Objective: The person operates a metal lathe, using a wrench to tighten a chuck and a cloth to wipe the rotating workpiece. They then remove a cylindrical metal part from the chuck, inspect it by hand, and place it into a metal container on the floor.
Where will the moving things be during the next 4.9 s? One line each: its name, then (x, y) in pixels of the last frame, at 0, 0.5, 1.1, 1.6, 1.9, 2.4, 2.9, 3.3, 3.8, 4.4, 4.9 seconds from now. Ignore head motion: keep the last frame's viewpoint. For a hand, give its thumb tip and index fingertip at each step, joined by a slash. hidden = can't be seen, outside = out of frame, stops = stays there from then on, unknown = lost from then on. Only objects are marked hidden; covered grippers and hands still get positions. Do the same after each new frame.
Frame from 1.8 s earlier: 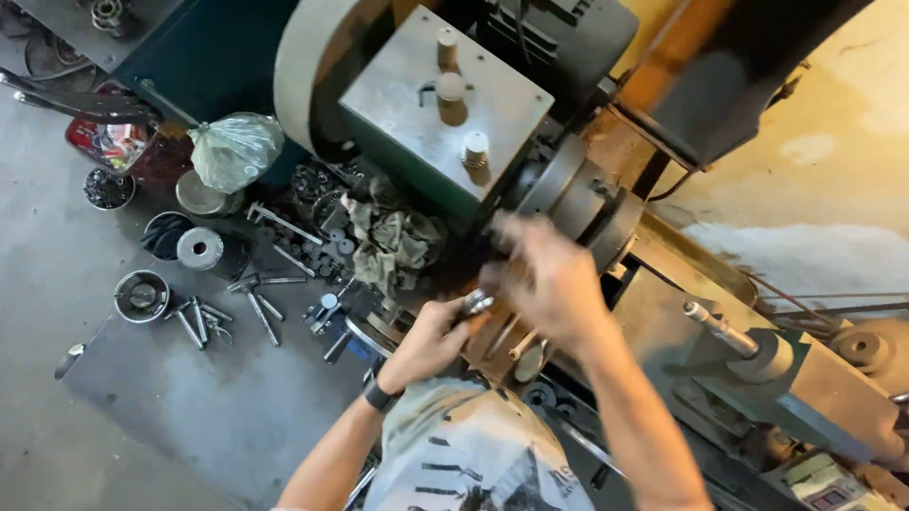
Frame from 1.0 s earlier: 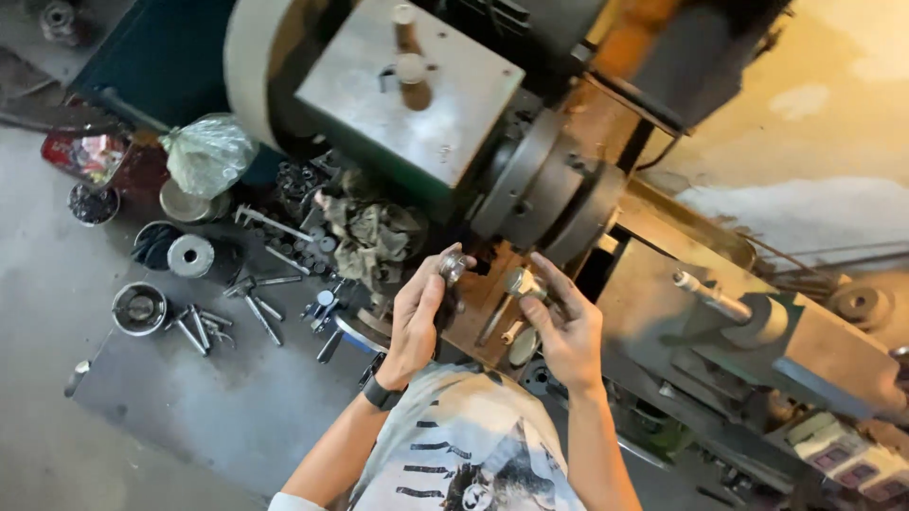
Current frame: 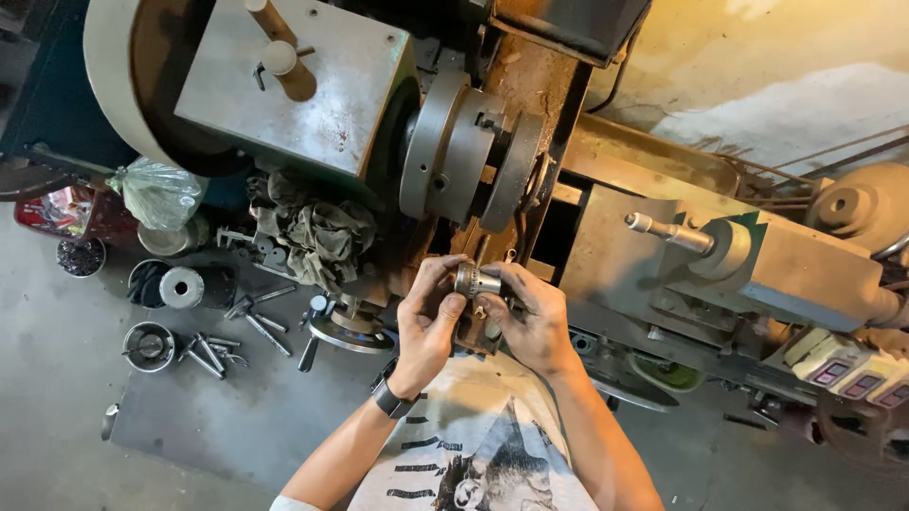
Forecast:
dark steel connecting rod: (463, 291) (495, 287) (514, 305) (512, 298) (517, 297) (519, 301) (517, 327) (514, 301) (521, 308) (470, 294) (489, 293)
steel crank pin with needle bearing: (481, 281) (518, 287) (535, 309) (532, 301) (535, 301) (532, 288) (527, 316) (536, 300) (534, 292) (495, 287) (510, 291)
left hand: (465, 293)/(467, 262) (491, 305)/(494, 264) (512, 320)/(510, 282) (510, 312)/(509, 281) (513, 312)/(511, 281) (519, 320)/(516, 289) (524, 340)/(535, 364) (514, 312)/(514, 283) (515, 320)/(520, 284) (489, 306)/(490, 291) (491, 316)/(490, 276)
right hand: (479, 298)/(489, 270) (551, 287)/(537, 269) (595, 297)/(525, 290) (599, 289)/(537, 285) (591, 284)/(539, 283) (595, 278)/(546, 289) (602, 297)/(547, 306) (582, 263)/(548, 282) (604, 273)/(555, 292) (506, 250)/(507, 264) (550, 254)/(524, 276)

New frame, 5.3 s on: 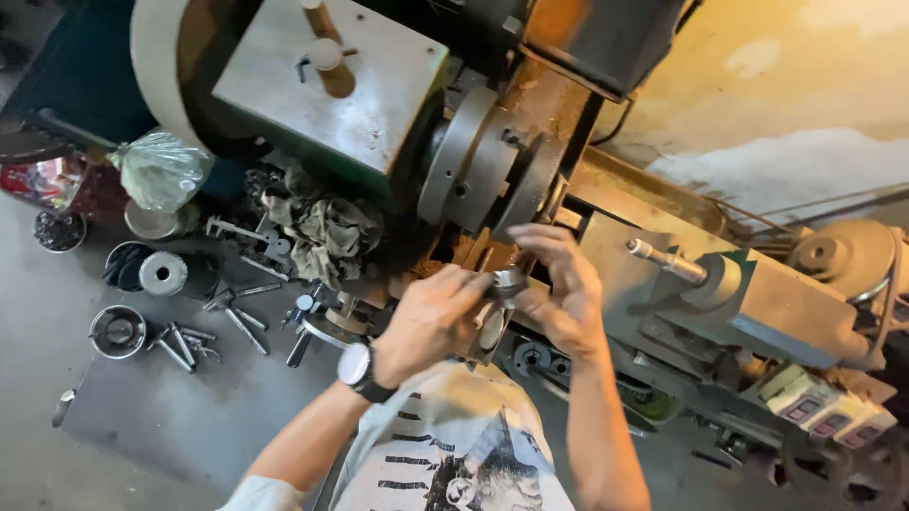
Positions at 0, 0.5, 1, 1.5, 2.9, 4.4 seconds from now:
dark steel connecting rod: (490, 288) (510, 310) (511, 328) (508, 346) (520, 296) (486, 331)
steel crank pin with needle bearing: (507, 285) (523, 292) (550, 338) (524, 362) (540, 285) (520, 311)
left hand: (488, 307)/(490, 272) (500, 339)/(511, 317) (492, 333)/(487, 314) (506, 348)/(499, 332) (516, 304)/(518, 271) (487, 310)/(499, 340)
right hand: (536, 288)/(535, 250) (511, 312)/(512, 265) (533, 374)/(530, 327) (521, 395)/(519, 360) (528, 295)/(541, 253) (515, 331)/(510, 297)

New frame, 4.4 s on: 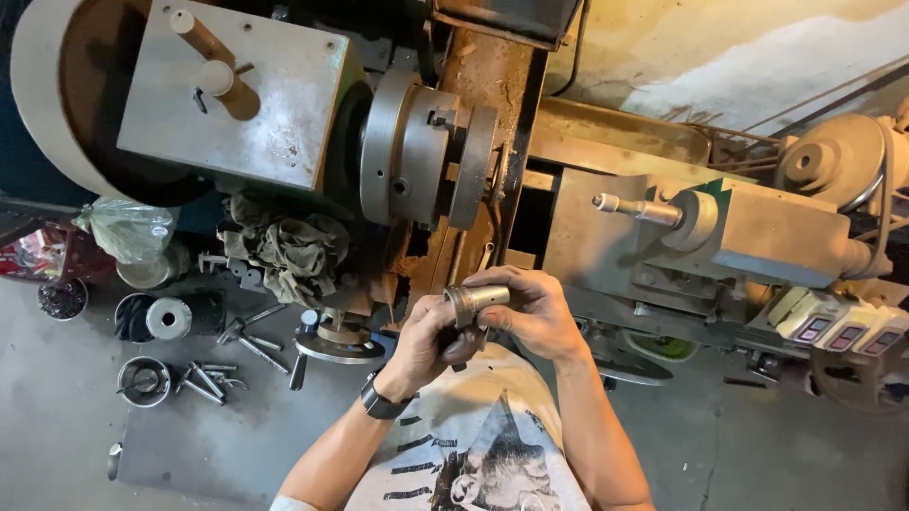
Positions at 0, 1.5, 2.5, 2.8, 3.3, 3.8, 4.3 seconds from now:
dark steel connecting rod: (457, 324) (440, 292) (448, 281) (461, 288) (468, 296) (464, 288) (478, 317)
steel crank pin with needle bearing: (484, 297) (492, 288) (501, 278) (485, 279) (486, 284) (483, 274) (500, 293)
left hand: (453, 303)/(474, 329) (472, 307)/(470, 274) (444, 271)/(453, 239) (457, 279)/(468, 246) (474, 291)/(476, 262) (473, 288)/(475, 257) (467, 290)/(497, 315)
right hand: (483, 320)/(473, 285) (502, 303)/(502, 275) (502, 296)/(507, 265) (487, 295)/(490, 272) (485, 296)/(489, 275) (485, 289)/(482, 270) (508, 308)/(496, 282)

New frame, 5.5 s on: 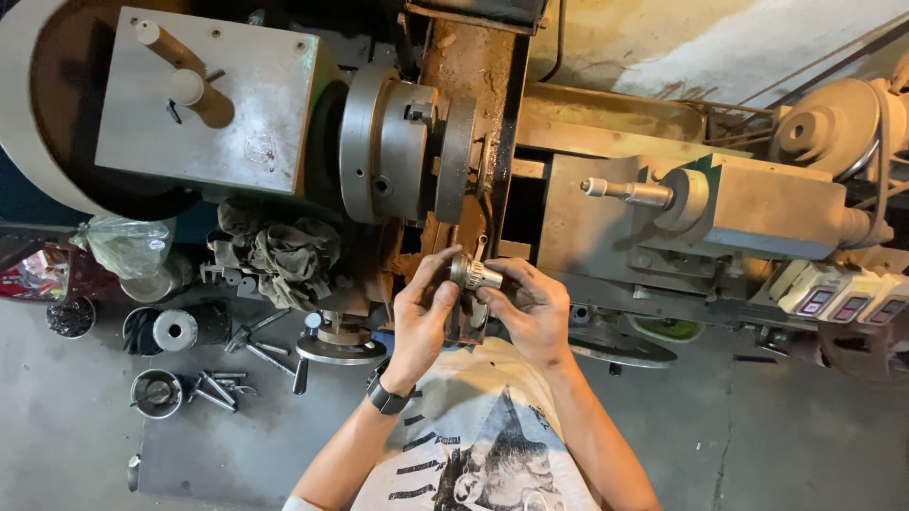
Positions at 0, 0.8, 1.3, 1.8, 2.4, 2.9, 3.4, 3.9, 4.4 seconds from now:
dark steel connecting rod: (456, 285) (461, 298) (497, 286) (501, 292) (504, 294) (509, 298) (492, 292) (505, 298) (497, 294)
steel crank pin with needle bearing: (483, 277) (478, 287) (520, 284) (524, 299) (524, 291) (520, 281) (516, 297) (526, 301) (517, 291)
left hand: (455, 281)/(459, 249) (467, 298)/(467, 270) (492, 300)/(493, 266) (505, 308)/(500, 281) (500, 310)/(499, 279) (500, 320)/(503, 289) (507, 318)/(509, 295) (495, 323)/(501, 289) (487, 313)/(493, 285)
right hand: (484, 293)/(488, 267) (476, 299)/(478, 278) (573, 278)/(540, 260) (563, 281)/(513, 281) (569, 270)/(529, 278) (571, 265)/(536, 283) (550, 256)/(534, 276) (578, 275)/(537, 285) (570, 267)/(535, 270)

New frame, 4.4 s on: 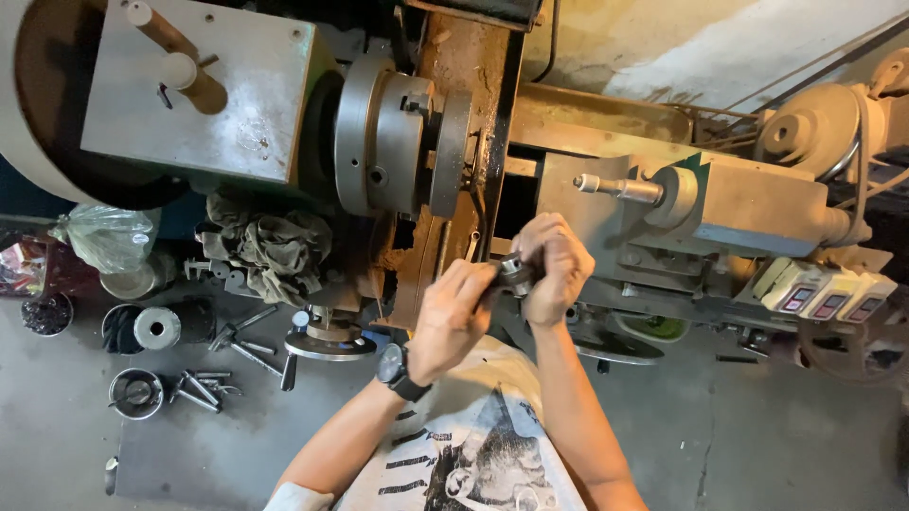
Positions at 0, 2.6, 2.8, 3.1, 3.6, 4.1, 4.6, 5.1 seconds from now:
dark steel connecting rod: (496, 278) (291, 344) (277, 376) (280, 376) (311, 422) (366, 509) (284, 505) outside
steel crank pin with needle bearing: (516, 275) (312, 296) (308, 324) (313, 319) (331, 367) (385, 438) (315, 444) (205, 482)
green hinged chuck guard: (474, 10) hidden hidden (450, 89) (428, 121) (353, 131) (353, 131) hidden
left hand: (484, 299)/(491, 269) (318, 319)/(323, 301) (307, 348)/(322, 337) (307, 348)/(322, 338) (327, 389)/(340, 385) (391, 470)/(371, 470) (308, 465)/(320, 456) outside/(200, 500)

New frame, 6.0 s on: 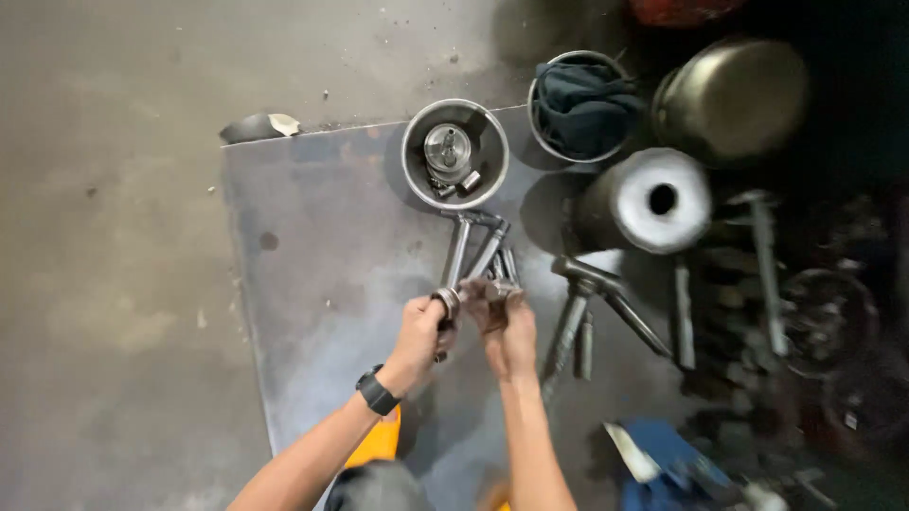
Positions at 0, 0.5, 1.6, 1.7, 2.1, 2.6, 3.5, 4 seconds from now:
dark steel connecting rod: (443, 321) (387, 285) (459, 192) (453, 194) (467, 176) (480, 197) stops
steel crank pin with needle bearing: (497, 290) hidden hidden (510, 219) stops
left hand: (446, 304)/(459, 322) (385, 266)/(397, 256) (442, 204)/(446, 189) (445, 205)/(449, 188) (465, 183)/(460, 179) (505, 230)/(504, 207) (573, 369)/(581, 356) (573, 368)/(580, 356)
right hand: (517, 288)/(497, 282) (469, 175)/(465, 166) (592, 325)/(591, 313) (594, 330)/(597, 321) (568, 344)/(570, 331) (569, 356)/(572, 347) (692, 372)/(703, 385) (669, 376)/(683, 387)

